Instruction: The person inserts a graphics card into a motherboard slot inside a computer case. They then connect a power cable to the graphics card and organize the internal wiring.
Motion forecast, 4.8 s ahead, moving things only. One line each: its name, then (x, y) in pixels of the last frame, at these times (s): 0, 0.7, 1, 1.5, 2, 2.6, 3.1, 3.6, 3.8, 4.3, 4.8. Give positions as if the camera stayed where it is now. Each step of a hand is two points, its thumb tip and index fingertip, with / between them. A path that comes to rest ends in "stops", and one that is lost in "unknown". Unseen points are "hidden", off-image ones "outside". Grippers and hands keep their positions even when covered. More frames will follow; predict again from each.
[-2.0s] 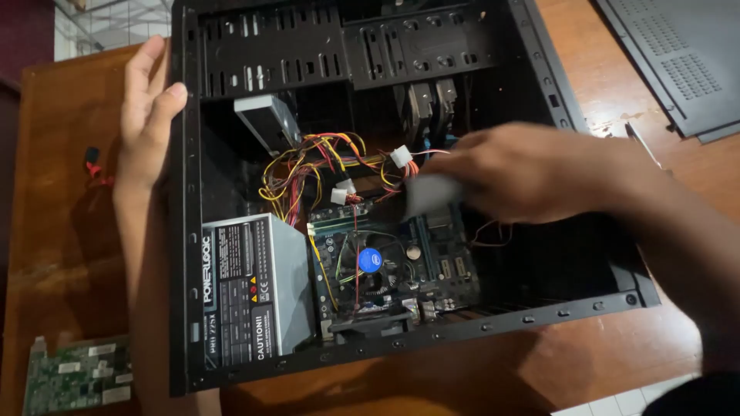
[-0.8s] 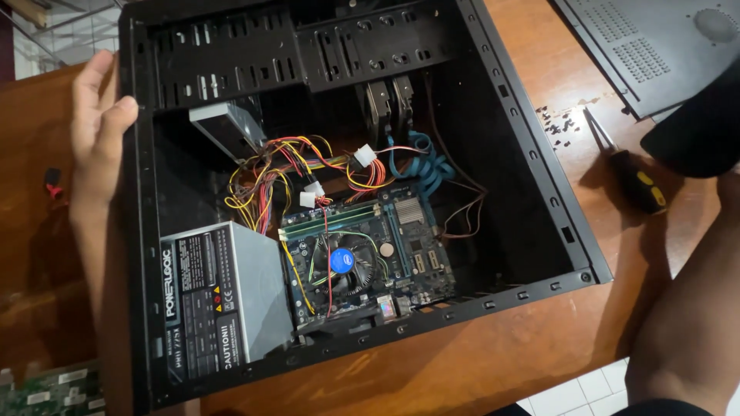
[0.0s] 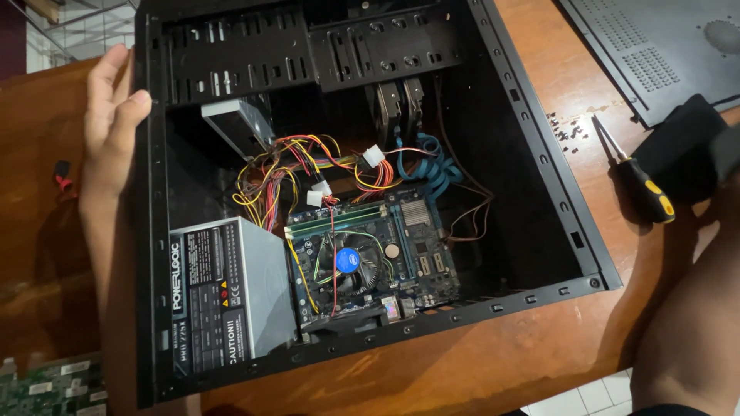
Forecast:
green graphics card with copper heatsink: (55, 389) (55, 389) (55, 389) (55, 389) (55, 389) outside (80, 409) outside outside (407, 168) (449, 191)
black mouse pad: hidden (693, 150) (702, 163) stops
left hand: (145, 96)/(124, 51) (130, 97)/(108, 49) (133, 95)/(155, 64) (126, 124)/(138, 94) (51, 353)/(4, 314) outside/(68, 376) (123, 407)/(65, 402) (2, 414)/outside (2, 383)/(11, 322) (431, 207)/(371, 109) (439, 221)/(435, 133)

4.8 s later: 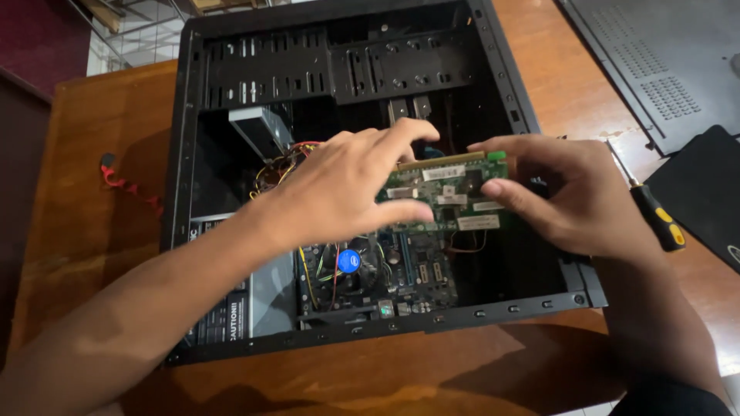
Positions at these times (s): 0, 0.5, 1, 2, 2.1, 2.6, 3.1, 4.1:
green graphics card with copper heatsink: (439, 194) (441, 168) (450, 161) (471, 147) (464, 149) (449, 153) (441, 172) (443, 157)
left hand: (430, 222)/(431, 141) (417, 184)/(406, 154) (417, 200)/(418, 152) (398, 132)/(417, 127) (406, 136)/(421, 134) (379, 163)/(383, 69) (387, 156)/(390, 122) (421, 160)/(393, 138)
right hand: (484, 191)/(472, 155) (486, 190)/(478, 141) (491, 184)/(494, 146) (498, 162)/(494, 120) (498, 170)/(500, 123) (491, 169)/(509, 140) (483, 173)/(485, 170) (549, 113)/(510, 107)

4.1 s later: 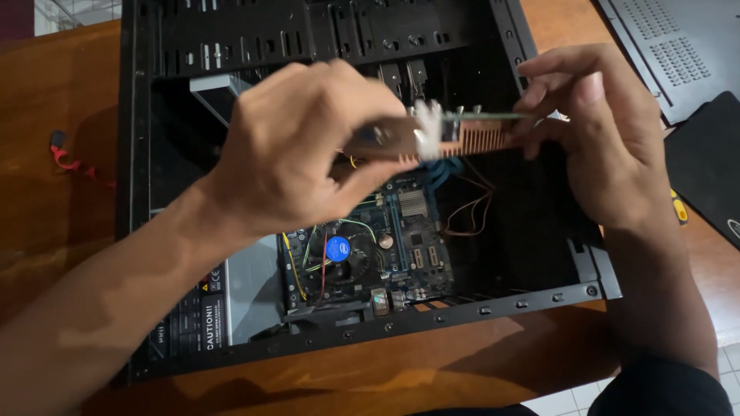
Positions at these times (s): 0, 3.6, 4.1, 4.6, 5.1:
green graphics card with copper heatsink: (445, 134) hidden hidden hidden (467, 148)
left hand: (422, 141)/(388, 115) (360, 204)/(360, 208) (368, 205)/(363, 208) (375, 210)/(379, 200) (363, 184)/(364, 180)

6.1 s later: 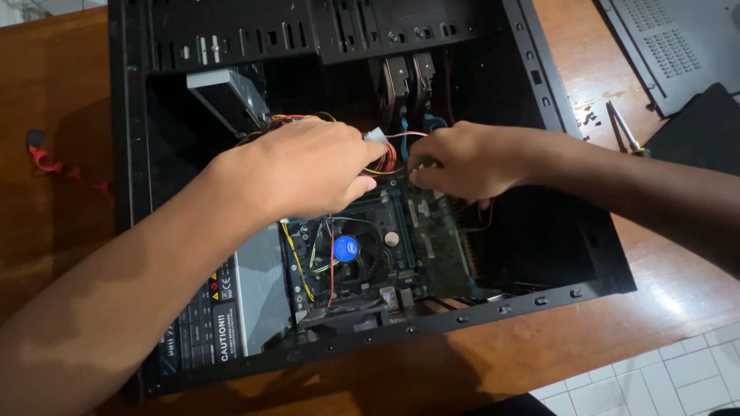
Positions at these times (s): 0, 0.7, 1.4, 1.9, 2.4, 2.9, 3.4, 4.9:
green graphics card with copper heatsink: (442, 237) (438, 237) (432, 235) (432, 236) (432, 229) (429, 227) (429, 226) (420, 231)
right hand: (416, 176)/(413, 175) (403, 190)/(408, 181) (458, 217)/(414, 203) (440, 229)/(435, 232) (431, 234)/(440, 230) (427, 224)/(441, 233) (436, 223)/(441, 234) (420, 233)/(419, 235)

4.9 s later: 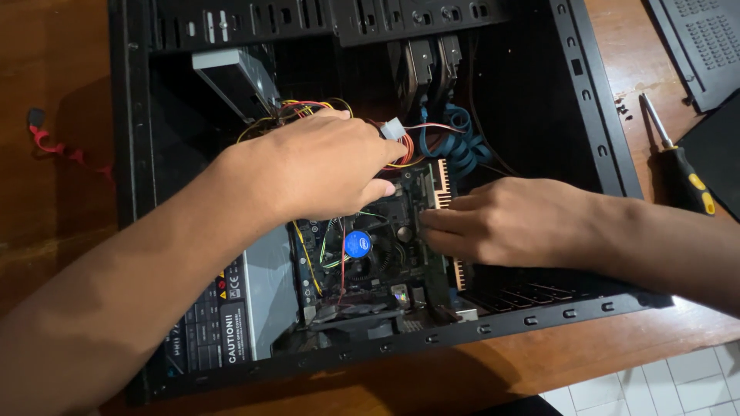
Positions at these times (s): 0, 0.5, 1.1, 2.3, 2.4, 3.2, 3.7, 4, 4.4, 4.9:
left hand: (385, 192)/(388, 160) (386, 192)/(389, 160) (388, 193)/(391, 161) (390, 191)/(376, 175) (390, 191)/(376, 174) (390, 192)/(377, 175) (390, 192)/(374, 175) (389, 191)/(375, 174) (388, 191)/(367, 179) (396, 193)/(382, 176)
right hand: (444, 236)/(442, 238) (454, 234)/(442, 239) (455, 236)/(441, 240) (476, 229)/(444, 245) (476, 229)/(443, 245) (467, 232)/(434, 242) (466, 237)/(432, 242) (463, 235)/(435, 239) (466, 241)/(436, 242) (458, 226)/(437, 209)

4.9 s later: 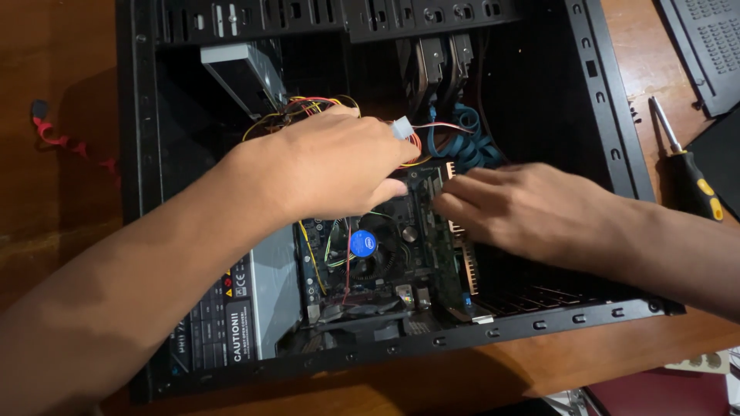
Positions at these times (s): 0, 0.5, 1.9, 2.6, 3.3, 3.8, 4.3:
left hand: (403, 191)/(389, 173) (404, 190)/(436, 175) (400, 203)/(387, 184) (401, 204)/(389, 184) (400, 203)/(389, 181) (402, 193)/(434, 162) (411, 196)/(441, 174)
right hand: (465, 225)/(445, 208) (472, 226)/(458, 229) (482, 223)/(440, 222) (483, 216)/(440, 219) (483, 221)/(439, 227) (469, 224)/(424, 228) (489, 237)/(446, 226)

